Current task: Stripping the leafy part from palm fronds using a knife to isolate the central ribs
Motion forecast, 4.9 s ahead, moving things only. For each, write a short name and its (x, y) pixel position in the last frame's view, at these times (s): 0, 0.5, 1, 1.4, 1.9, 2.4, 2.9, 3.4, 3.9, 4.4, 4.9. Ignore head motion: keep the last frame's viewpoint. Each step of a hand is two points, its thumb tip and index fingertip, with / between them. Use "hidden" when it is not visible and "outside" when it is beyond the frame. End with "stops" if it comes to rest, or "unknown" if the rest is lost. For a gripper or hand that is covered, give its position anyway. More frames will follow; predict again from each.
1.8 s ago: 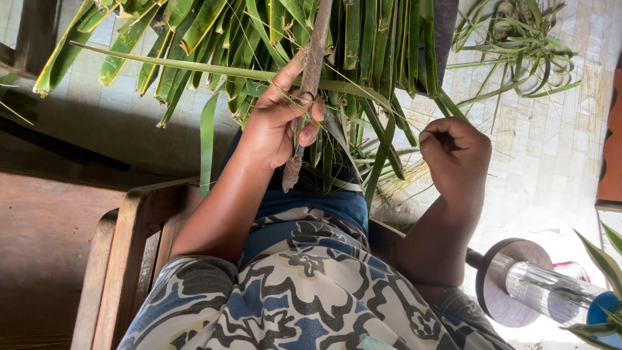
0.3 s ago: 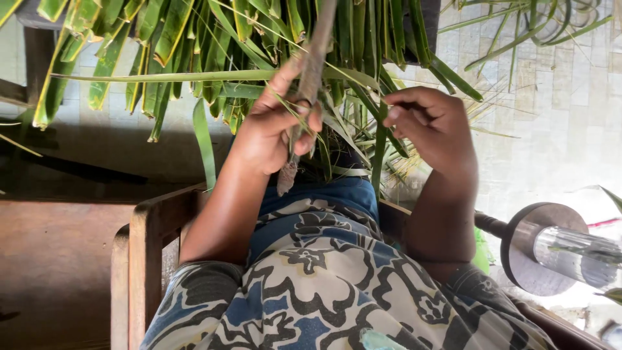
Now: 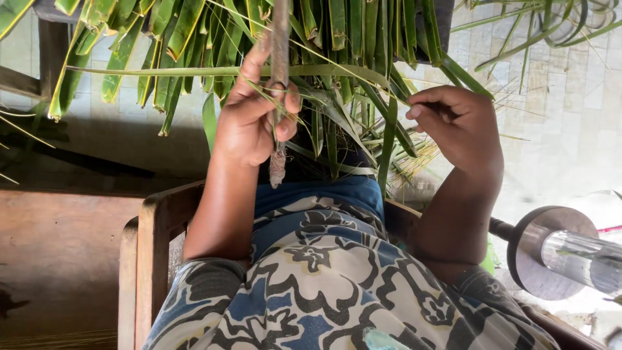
long knife: (279, 78) (350, 110) (346, 100) (359, 107) (361, 117) (371, 120) (367, 115) (359, 106) (308, 75) (315, 88) (358, 123)
thin palm leaf rib: (326, 58) (316, 45) (313, 50) (305, 55) (313, 44) (338, 44) (346, 38) (336, 38) (314, 55) (303, 51) (326, 55)
left hand: (281, 93)/(268, 38) (343, 135)/(349, 78) (343, 122)/(348, 69) (349, 130)/(362, 86) (355, 137)/(370, 93) (363, 138)/(377, 86) (356, 135)/(369, 87) (348, 131)/(357, 84) (309, 91)/(304, 41) (316, 104)/(319, 72) (344, 142)/(363, 99)
right hand: (414, 109)/(409, 102) (402, 107)/(397, 102) (391, 110)/(385, 105) (388, 117)/(382, 108) (382, 114)/(377, 109) (382, 108)/(377, 109) (378, 115)/(376, 109) (370, 118)/(371, 105) (362, 127)/(360, 114) (362, 126)/(356, 114) (366, 116)/(364, 110)

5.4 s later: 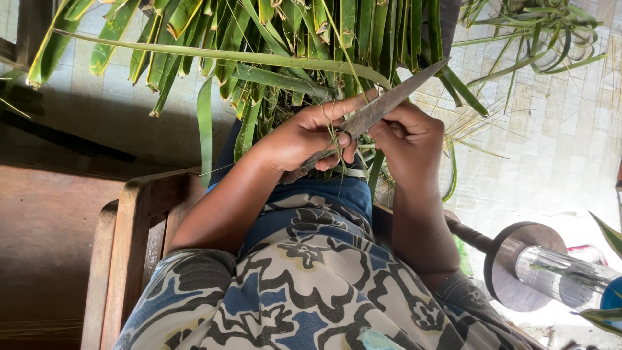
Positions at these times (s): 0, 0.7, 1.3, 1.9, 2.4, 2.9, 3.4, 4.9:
long knife: (363, 119) (352, 97) (346, 91) (345, 92) (334, 81) (294, 67) (339, 97) (351, 102)
thin palm leaf rib: (343, 51) (338, 50) (334, 48) (329, 46) (324, 45) (310, 54) (317, 44) (329, 57)
left hand: (350, 139)/(371, 96) (339, 121)/(351, 78) (337, 116)/(347, 69) (333, 117)/(347, 72) (324, 98)/(331, 53) (294, 86)/(288, 31) (327, 119)/(337, 75) (341, 118)/(352, 78)
right hand: (370, 117)/(371, 116) (368, 122)/(369, 113) (365, 126)/(367, 114) (368, 112)/(364, 109) (371, 120)/(366, 117) (376, 128)/(366, 127) (377, 121)/(370, 118) (374, 112)/(366, 99)

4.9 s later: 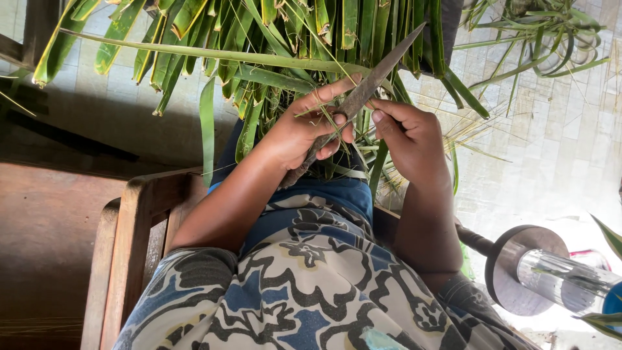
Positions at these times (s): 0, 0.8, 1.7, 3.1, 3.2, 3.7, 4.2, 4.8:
long knife: (354, 103) (314, 81) (366, 125) (352, 101) (360, 112) (355, 96) (356, 104) (356, 115)
thin palm leaf rib: (332, 58) (325, 58) (349, 68) (342, 54) (345, 52) (348, 51) (342, 49) (342, 53)
left hand: (344, 119)/(355, 79) (316, 94)/(318, 50) (355, 142)/(369, 99) (340, 121)/(353, 78) (344, 130)/(362, 89) (345, 113)/(355, 72) (345, 119)/(357, 78) (343, 131)/(362, 90)
right hand: (377, 113)/(369, 100) (377, 121)/(374, 104) (380, 115)/(375, 113) (375, 121)/(372, 108) (375, 116)/(373, 106) (378, 112)/(379, 98) (377, 113)/(379, 99) (376, 112)/(376, 103)

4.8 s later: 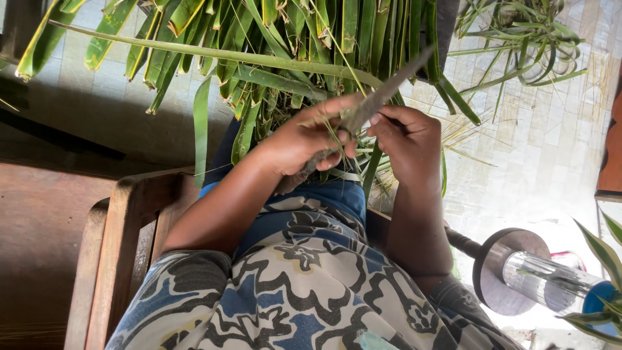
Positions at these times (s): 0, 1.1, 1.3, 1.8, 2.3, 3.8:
long knife: (355, 119) (361, 126) (363, 128) (365, 112) (353, 101) (330, 80)
thin palm leaf rib: (343, 56) (348, 59) (351, 61) (353, 56) (341, 51) (324, 36)
left hand: (342, 134)/(362, 94) (350, 144)/(371, 99) (349, 146)/(374, 101) (353, 134)/(366, 91) (343, 122)/(354, 80) (319, 102)/(330, 51)

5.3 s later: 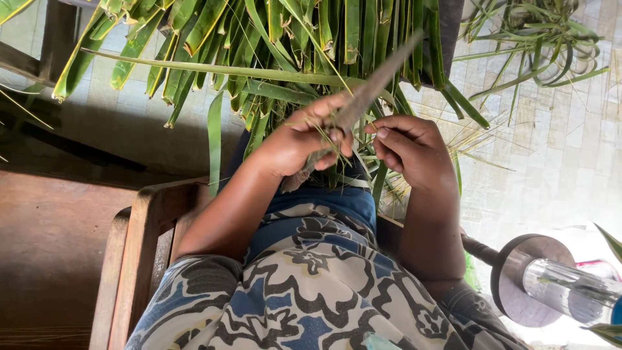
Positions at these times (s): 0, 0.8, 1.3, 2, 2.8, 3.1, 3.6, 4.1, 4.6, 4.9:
long knife: (350, 113) (341, 99) (296, 72) (320, 91) (320, 90) (317, 88) (300, 84) (369, 129) (361, 116) (322, 91)
thin palm leaf rib: (326, 58) (330, 57) (317, 64) (315, 60) (319, 63) (326, 69) (348, 58) (335, 67) (340, 68) (333, 74)
left hand: (336, 134)/(351, 90) (329, 123)/(343, 76) (301, 97)/(293, 39) (317, 117)/(321, 67) (315, 109)/(321, 60) (314, 107)/(316, 58) (302, 92)/(299, 43) (359, 148)/(376, 106) (351, 137)/(361, 94) (320, 111)/(323, 63)
right hand: (381, 133)/(372, 127) (379, 137)/(366, 123) (378, 140)/(361, 131) (381, 137)/(365, 125) (386, 135)/(372, 126) (390, 134)/(375, 128) (392, 125)/(390, 118) (379, 123)/(372, 121) (382, 120)/(381, 113) (387, 128)/(382, 118)

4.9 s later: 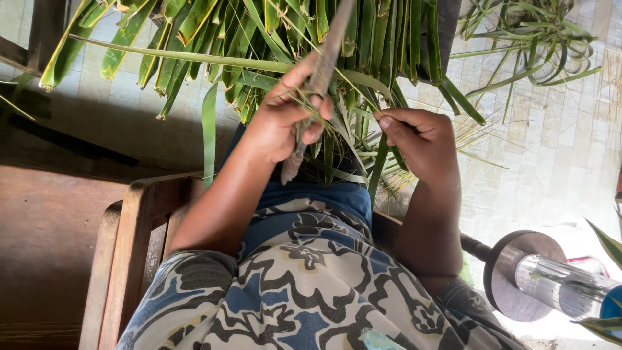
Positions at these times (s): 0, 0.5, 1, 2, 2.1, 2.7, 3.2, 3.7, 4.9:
long knife: (319, 84) (361, 115) (320, 88) (339, 98) (353, 103) (356, 104) (320, 85) (359, 109) (338, 97)
thin palm leaf rib: (330, 66) (332, 59) (331, 71) (331, 62) (332, 58) (340, 63) (368, 77) (346, 72) (382, 73)
left hand: (317, 104)/(320, 55) (348, 137)/(365, 90) (316, 116)/(321, 59) (338, 116)/(341, 65) (346, 127)/(352, 79) (350, 127)/(358, 81) (320, 110)/(319, 57) (352, 132)/(359, 85) (336, 119)/(336, 68)
right hand: (384, 122)/(379, 112) (384, 120)/(378, 110) (383, 126)/(374, 118) (384, 121)/(379, 109) (378, 121)/(377, 114) (390, 123)/(387, 120) (439, 120)/(435, 111) (392, 123)/(392, 113) (447, 94)/(442, 96)

